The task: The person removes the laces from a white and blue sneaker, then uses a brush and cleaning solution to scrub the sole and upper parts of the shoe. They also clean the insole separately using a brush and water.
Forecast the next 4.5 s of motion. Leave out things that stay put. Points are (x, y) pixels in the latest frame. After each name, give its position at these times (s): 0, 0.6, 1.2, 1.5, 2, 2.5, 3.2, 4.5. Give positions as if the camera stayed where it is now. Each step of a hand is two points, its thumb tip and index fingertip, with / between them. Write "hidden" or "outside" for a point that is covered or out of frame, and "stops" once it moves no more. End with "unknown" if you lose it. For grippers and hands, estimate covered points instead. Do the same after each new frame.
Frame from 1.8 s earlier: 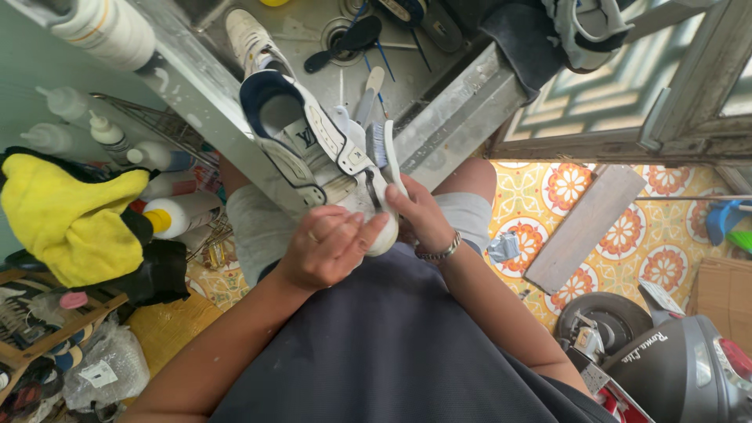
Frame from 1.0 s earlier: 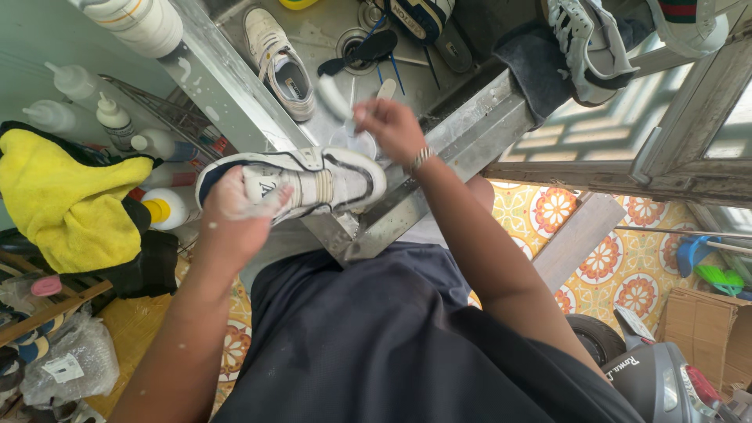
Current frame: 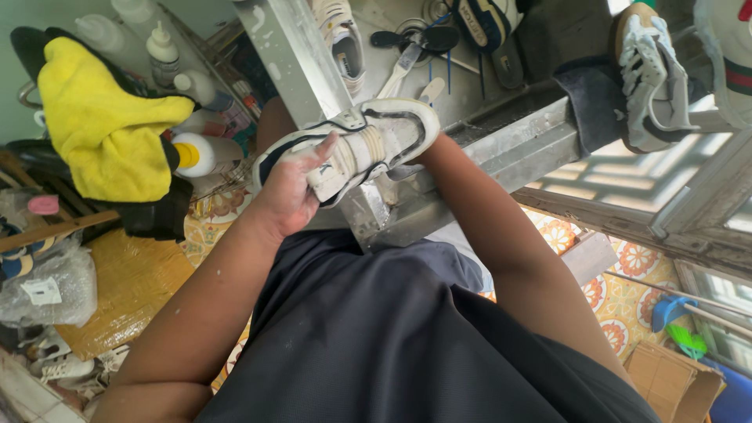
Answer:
white and navy sneaker: (350, 149) (388, 184) (409, 181) (413, 180) (406, 187) (404, 184) (404, 183) (399, 195)
pale blue oval brush with dark bristles: hidden (466, 173) (422, 206) (419, 210) (452, 182) (456, 181) (413, 207) (444, 155)
left hand: (326, 135)/(350, 137) (388, 201)/(398, 178) (389, 178)/(415, 173) (389, 177)/(420, 175) (402, 203)/(415, 182) (405, 216)/(414, 180) (412, 230)/(424, 181) (422, 227)/(435, 178)
right hand: (375, 144)/(371, 127) (466, 203)/(481, 169) (436, 216)/(453, 201) (439, 218)/(454, 204) (450, 203)/(466, 193) (445, 206)/(460, 193) (432, 219)/(444, 194) (417, 198)/(450, 150)

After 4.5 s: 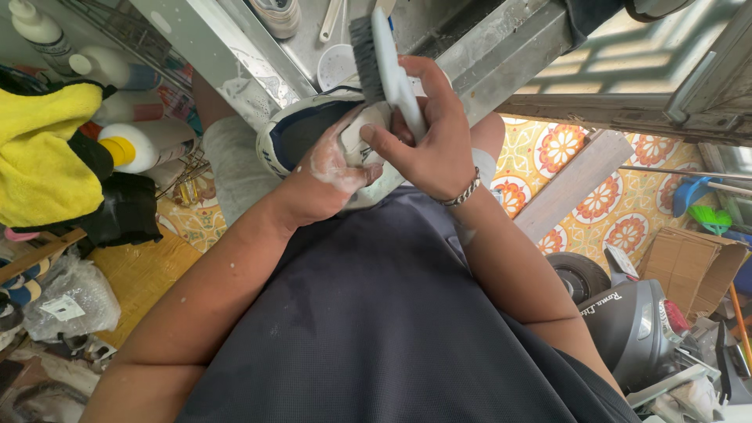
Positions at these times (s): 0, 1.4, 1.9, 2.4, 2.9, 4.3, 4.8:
white and navy sneaker: (347, 135) (345, 137) (345, 135) (345, 133) (350, 131) (361, 112) (362, 100)
pale blue oval brush with dark bristles: (388, 73) (391, 66) (405, 57) (397, 64) (433, 63) (436, 78) (426, 75)
left hand: (382, 168)/(389, 106) (380, 173)/(391, 103) (378, 173)/(391, 101) (377, 176)/(390, 104) (374, 153)/(391, 108) (344, 88)/(392, 84) (349, 81)/(400, 72)
right hand: (367, 135)/(395, 65) (361, 147)/(382, 94) (364, 143)/(383, 86) (361, 148)/(374, 82) (421, 112)/(436, 66) (415, 126)/(442, 84) (368, 131)/(406, 74)

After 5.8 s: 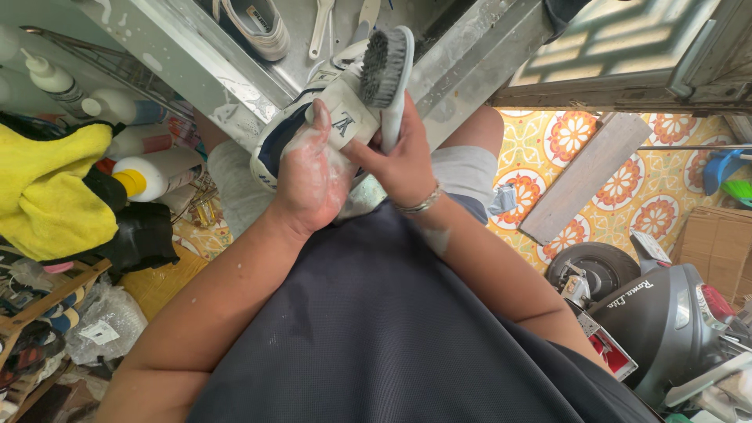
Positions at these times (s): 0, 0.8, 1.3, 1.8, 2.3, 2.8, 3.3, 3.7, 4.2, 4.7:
white and navy sneaker: (336, 118) (336, 116) (332, 115) (330, 117) (331, 120) (326, 131) (309, 137) (307, 137) (310, 135) (310, 131)
pale blue oval brush with dark bristles: (390, 80) (396, 83) (384, 127) (357, 163) (381, 120) (413, 100) (407, 115) (402, 126) (400, 126) (399, 132)
left hand: (317, 101)/(366, 86) (315, 98)/(364, 84) (309, 98)/(355, 86) (310, 97)/(363, 95) (312, 104)/(362, 96) (358, 160)/(336, 82) (326, 162)/(329, 139) (324, 166)/(323, 161) (327, 162)/(333, 147) (332, 167)/(332, 156)
right hand: (344, 145)/(365, 79) (350, 146)/(366, 86) (396, 143)/(402, 109) (380, 165)/(385, 139) (380, 146)/(387, 120) (373, 145)/(381, 82) (360, 152)/(364, 128) (360, 154)/(362, 138) (359, 151)/(363, 133) (355, 156)/(364, 138)

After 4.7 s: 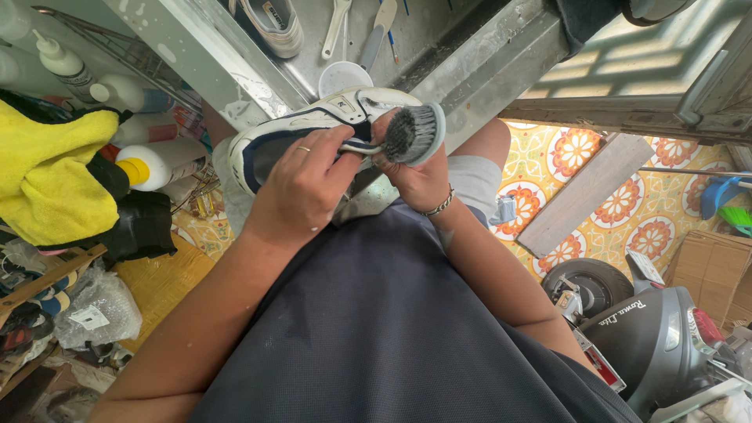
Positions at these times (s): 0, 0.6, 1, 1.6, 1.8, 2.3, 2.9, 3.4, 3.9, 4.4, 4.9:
white and navy sneaker: (327, 129) (330, 133) (308, 126) (247, 111) (237, 108) (266, 108) (280, 107) (280, 106) (287, 108) (291, 108) (297, 103)
pale blue oval brush with dark bristles: (415, 136) (408, 97) (440, 47) (417, 70) (408, 78) (384, 102) (348, 137) (339, 137) (361, 113) (375, 104) (354, 116)
left hand: (346, 167)/(348, 156) (370, 161)/(360, 143) (323, 127)/(318, 121) (229, 108)/(250, 106) (243, 117)/(263, 108) (308, 104)/(306, 123) (295, 77)/(317, 96) (288, 83)/(307, 73) (302, 93)/(302, 100) (288, 85)/(307, 80) (283, 91)/(308, 85)
right hand: (369, 158)/(379, 140) (376, 124)/(373, 107) (410, 85)/(434, 37) (341, 107)/(341, 99) (349, 101)/(349, 91) (402, 123)/(404, 88) (368, 148)/(375, 124) (365, 140)/(372, 114) (372, 139)/(377, 111) (370, 134)/(375, 107) (363, 140)/(372, 117)

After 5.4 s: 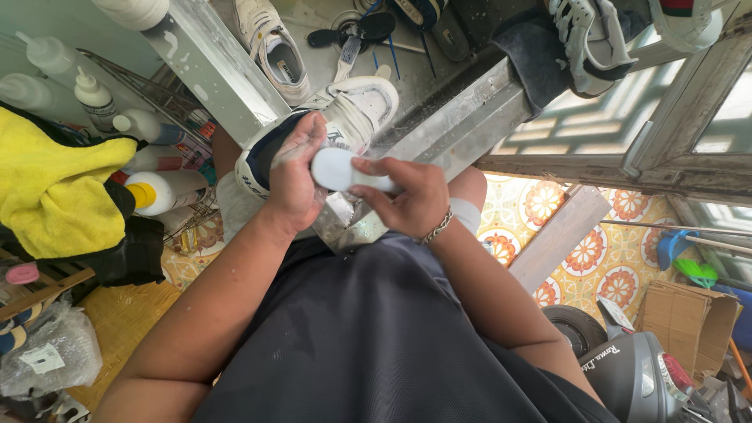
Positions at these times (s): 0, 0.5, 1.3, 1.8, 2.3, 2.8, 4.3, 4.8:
white and navy sneaker: (321, 132) (320, 130) (300, 175) (301, 189) (318, 162) (319, 168) (330, 159) (328, 172)
pale blue oval brush with dark bristles: (344, 173) (354, 161) (378, 134) (373, 126) (439, 130) (404, 148) (439, 148) (396, 170)
left hand: (315, 118)/(334, 115) (313, 119)/(333, 120) (303, 180)/(261, 147) (271, 149)/(312, 153) (360, 201)/(365, 172) (375, 215)/(381, 208) (363, 160)/(376, 153) (371, 177)/(379, 170)
right hand: (371, 174)/(379, 151) (372, 170)/(382, 148) (356, 177)/(374, 138) (353, 167)/(371, 128) (432, 153)/(446, 126) (405, 167)/(415, 147) (431, 172)/(444, 158) (405, 179)/(422, 165)

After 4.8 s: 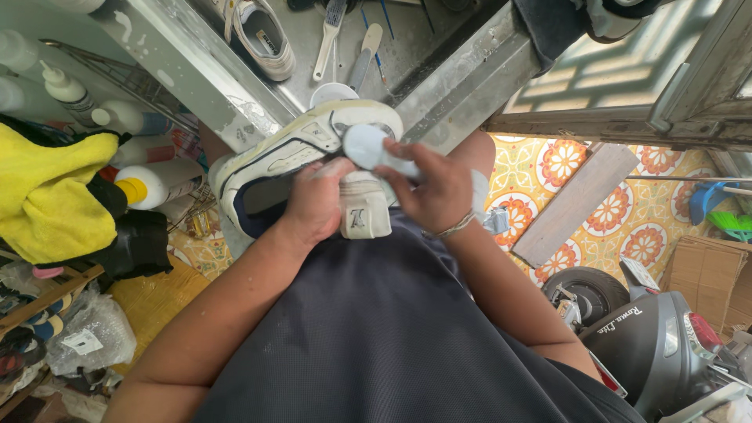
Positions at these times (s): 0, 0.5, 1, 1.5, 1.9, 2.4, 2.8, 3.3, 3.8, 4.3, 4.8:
white and navy sneaker: (305, 159) (303, 148) (306, 147) (305, 149) (304, 152) (327, 141) (320, 124) (253, 136) (252, 126) (337, 136) (350, 131)
pale blue oval brush with dark bristles: (376, 150) (387, 140) (427, 118) (396, 143) (426, 125) (391, 138) (430, 74) (373, 88) (337, 96) (372, 114) (350, 146)
left hand: (352, 159)/(361, 151) (351, 159)/(357, 148) (352, 161)/(355, 144) (350, 163)/(357, 152) (348, 163)/(353, 151) (327, 139)/(356, 135) (295, 130)/(322, 125) (312, 205)/(244, 130) (247, 167)/(239, 169) (338, 184)/(334, 132) (351, 174)/(331, 110)
right hand: (387, 160)/(404, 143) (399, 160)/(413, 140) (414, 144)/(428, 126) (406, 157)/(421, 140) (414, 150)/(430, 134) (404, 148)/(422, 130) (418, 97)/(444, 80) (328, 120)/(324, 114) (346, 106)/(353, 101) (379, 144)/(386, 109) (370, 160)/(378, 138)

